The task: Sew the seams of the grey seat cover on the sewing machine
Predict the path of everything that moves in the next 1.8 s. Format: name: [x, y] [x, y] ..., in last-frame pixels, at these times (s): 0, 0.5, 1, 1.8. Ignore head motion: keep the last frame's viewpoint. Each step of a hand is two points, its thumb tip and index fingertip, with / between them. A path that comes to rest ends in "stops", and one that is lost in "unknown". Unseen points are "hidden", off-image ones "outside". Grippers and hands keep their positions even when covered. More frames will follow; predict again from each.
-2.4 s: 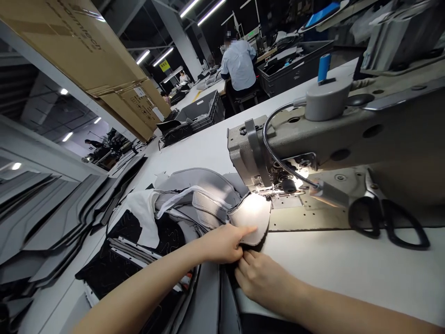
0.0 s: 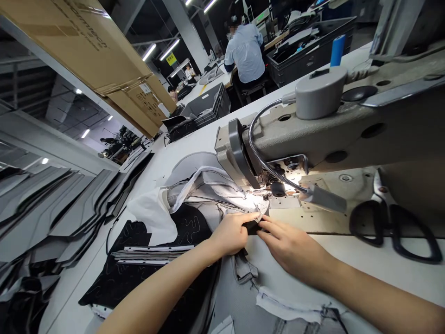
grey seat cover: [233, 218] [233, 213] [236, 210] [234, 205]
left hand: [245, 231]/[261, 215] [255, 224]/[266, 211] [260, 220]/[269, 213] [259, 215]/[265, 215]
right hand: [271, 241]/[257, 236] [266, 250]/[252, 232] [262, 252]/[250, 230] [266, 247]/[251, 224]

